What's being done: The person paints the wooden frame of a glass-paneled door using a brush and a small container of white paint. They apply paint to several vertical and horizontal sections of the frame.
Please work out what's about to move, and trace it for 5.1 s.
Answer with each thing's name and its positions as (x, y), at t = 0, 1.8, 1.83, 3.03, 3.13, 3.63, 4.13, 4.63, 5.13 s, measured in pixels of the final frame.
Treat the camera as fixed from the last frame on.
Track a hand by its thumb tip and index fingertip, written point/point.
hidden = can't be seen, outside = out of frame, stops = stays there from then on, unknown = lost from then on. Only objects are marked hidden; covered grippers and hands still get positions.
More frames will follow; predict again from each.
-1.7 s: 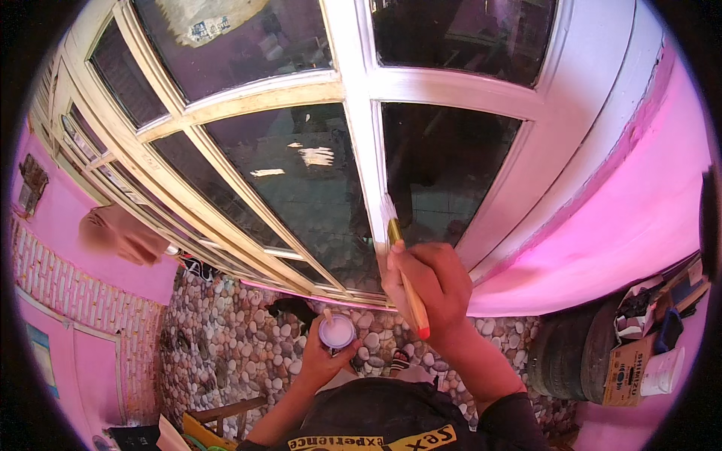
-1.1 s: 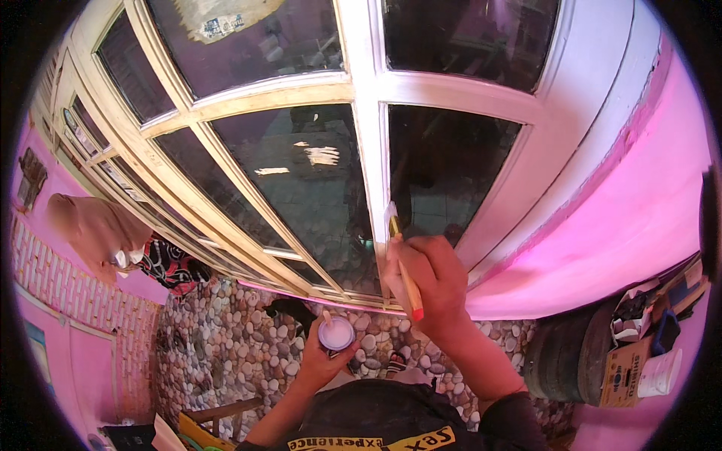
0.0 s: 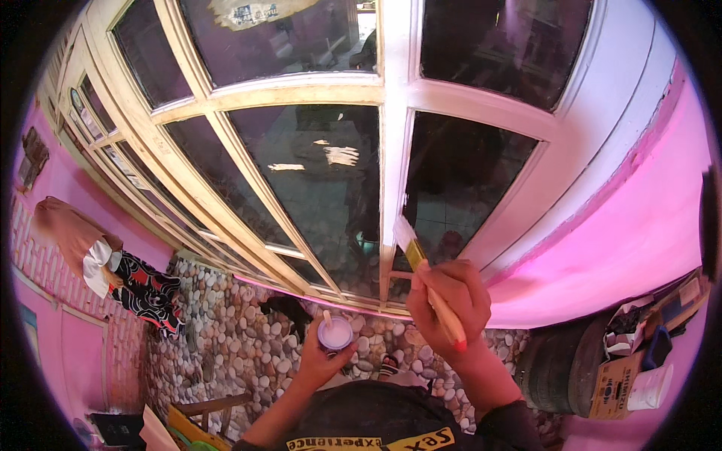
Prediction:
wooden-handled paintbrush: (425, 274) (405, 317) (405, 318) (408, 330) (407, 330) (404, 318) (404, 298) (410, 250) (389, 221)
small paint can with stir stick: (335, 334) (351, 316) (349, 316) (322, 308) (322, 310) (320, 309) stops
left hand: (358, 347)/(335, 320) (374, 332)/(353, 298) (372, 331)/(351, 298) (338, 328)/(329, 294) (338, 329)/(330, 295) (336, 327)/(328, 299) (335, 328)/(323, 296) stops
right hand: (421, 276)/(426, 273) (411, 320)/(413, 312) (411, 320)/(413, 312) (427, 356)/(417, 333) (426, 353)/(418, 333) (418, 340)/(414, 323) (408, 334)/(418, 308) (397, 291)/(421, 262) (368, 267)/(393, 232)

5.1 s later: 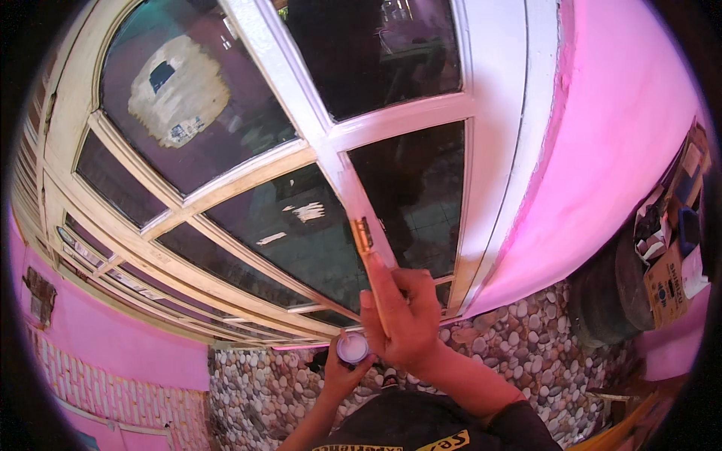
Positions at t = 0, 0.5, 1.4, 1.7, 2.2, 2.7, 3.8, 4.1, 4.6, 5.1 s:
wooden-handled paintbrush: (368, 250) (355, 238) (359, 234) (363, 247) (374, 257) (377, 262) (382, 272) (389, 284) (396, 295) (400, 302)
right hand: (369, 295)/(373, 258) (356, 290)/(365, 239) (362, 282)/(363, 243) (367, 293)/(368, 255) (376, 300)/(379, 263) (379, 302)/(382, 267) (386, 310)/(389, 277) (391, 317)/(395, 287) (396, 326)/(403, 295) (400, 330)/(409, 300)

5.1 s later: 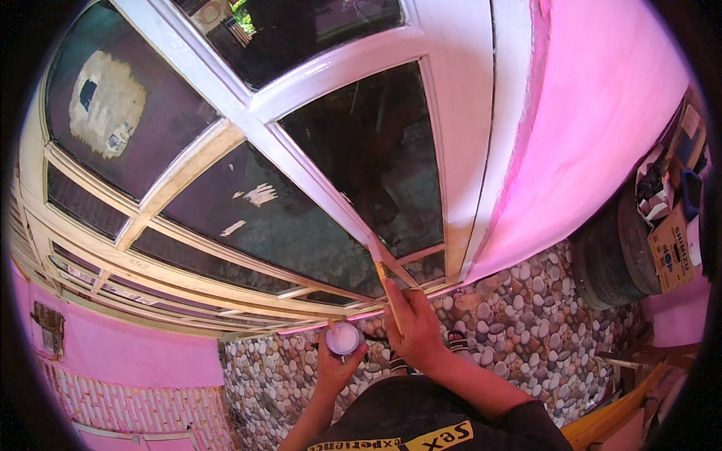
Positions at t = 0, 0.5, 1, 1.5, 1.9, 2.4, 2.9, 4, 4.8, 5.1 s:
wooden-handled paintbrush: (385, 281) (388, 282) (390, 281) (404, 285) (380, 330) (366, 341) (387, 325) (407, 299) (384, 286) (376, 281)
small paint can with stir stick: (342, 338) (343, 341) (343, 341) (348, 332) (358, 325) (357, 324) (357, 324) (350, 330) (345, 335) (345, 336)
left hand: (367, 347)/(344, 325) (367, 349)/(344, 326) (366, 349)/(344, 327) (370, 342)/(342, 319) (379, 332)/(351, 307) (376, 334)/(351, 307) (378, 331)/(351, 305) (372, 338)/(352, 316) (367, 344)/(348, 322) (367, 345)/(349, 323)
right hand: (388, 311)/(393, 278) (391, 309)/(395, 279) (393, 309)/(396, 278) (407, 313)/(410, 284) (402, 341)/(398, 327) (381, 354)/(376, 338) (405, 329)/(398, 322) (424, 317)/(414, 306) (392, 307)/(385, 292) (383, 303)/(378, 288)

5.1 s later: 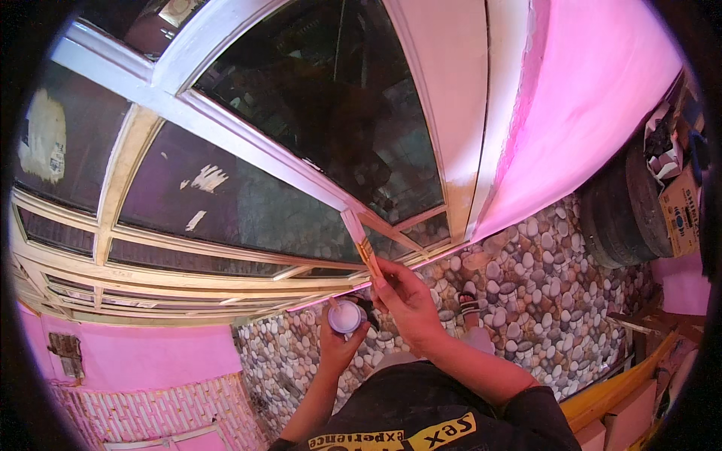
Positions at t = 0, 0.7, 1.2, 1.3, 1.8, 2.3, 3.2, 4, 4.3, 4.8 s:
wooden-handled paintbrush: (369, 256) (375, 253) (377, 252) (379, 252) (384, 254) (386, 255) (387, 253) (392, 259) (398, 259) (398, 260)

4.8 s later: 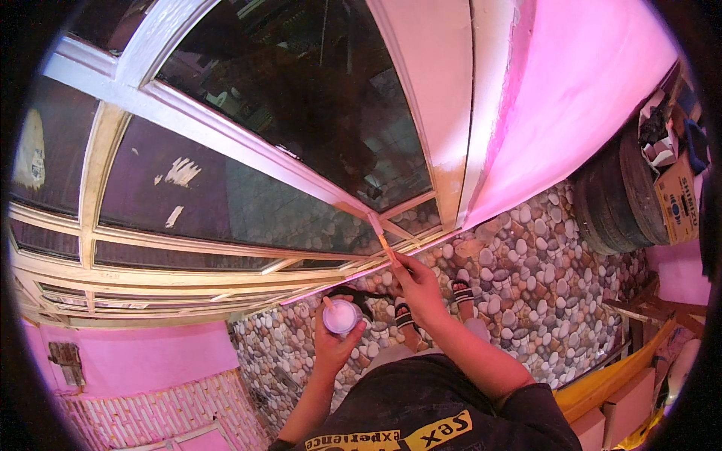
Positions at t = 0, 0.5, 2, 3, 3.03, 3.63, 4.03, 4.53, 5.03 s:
wooden-handled paintbrush: (387, 249) (388, 250) (391, 250) (391, 249) (391, 248) (436, 251) (436, 262) (438, 312) (476, 316)
small paint can with stir stick: (340, 317) (340, 317) (339, 313) (341, 314) (341, 315) (371, 314) (382, 334) (398, 367) (414, 373)
left hand: (365, 325)/(341, 300) (364, 324)/(341, 300) (362, 320)/(341, 297) (365, 321)/(343, 298) (365, 321)/(344, 298) (397, 319)/(365, 298) (407, 334)/(373, 322) (420, 362)/(387, 358) (436, 367)/(406, 364)
right hand: (393, 263)/(388, 255) (394, 263)/(388, 255) (396, 265)/(392, 257) (398, 262)/(395, 255) (399, 261)/(396, 255) (450, 265)/(441, 258) (452, 270)/(439, 270) (455, 319)/(447, 315) (492, 323)/(483, 320)

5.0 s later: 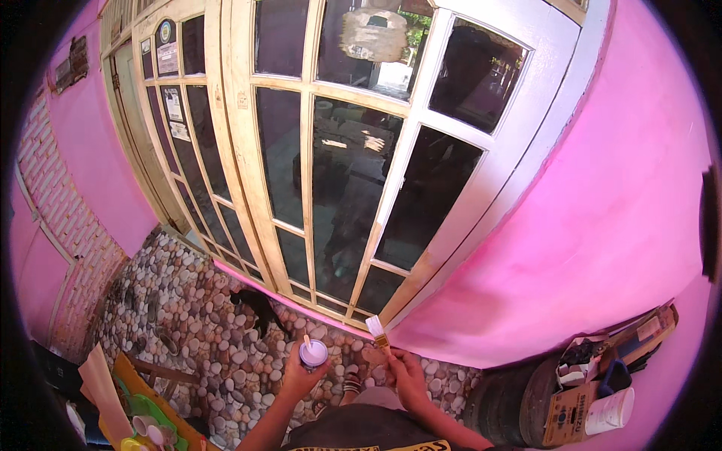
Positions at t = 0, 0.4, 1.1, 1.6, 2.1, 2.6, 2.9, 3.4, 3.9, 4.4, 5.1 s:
wooden-handled paintbrush: (385, 346) (383, 324) (396, 319) (389, 317) (398, 314) (407, 301) (408, 295) (399, 284) (408, 294) (414, 304) (461, 242)
small paint can with stir stick: (312, 355) (319, 348) (329, 328) (326, 310) (336, 296) (369, 293) (386, 292) (389, 286) (386, 280) (384, 283) (356, 280)
left hand: (331, 363)/(313, 345) (338, 357)/(317, 336) (343, 338)/(327, 316) (335, 324)/(329, 297) (344, 313)/(342, 283) (376, 309)/(377, 278) (391, 308)/(396, 280) (389, 302)/(400, 276) (387, 297)/(399, 271) (383, 300)/(393, 274) (357, 296)/(368, 273)
right hand: (392, 356)/(386, 354) (392, 336)/(384, 332) (404, 328)/(399, 321) (393, 330)/(393, 320) (402, 332)/(406, 321) (413, 320)/(418, 301) (416, 317)/(418, 294) (403, 304)/(405, 286) (412, 305)/(415, 300) (418, 318)/(417, 310) (450, 257)/(466, 246)

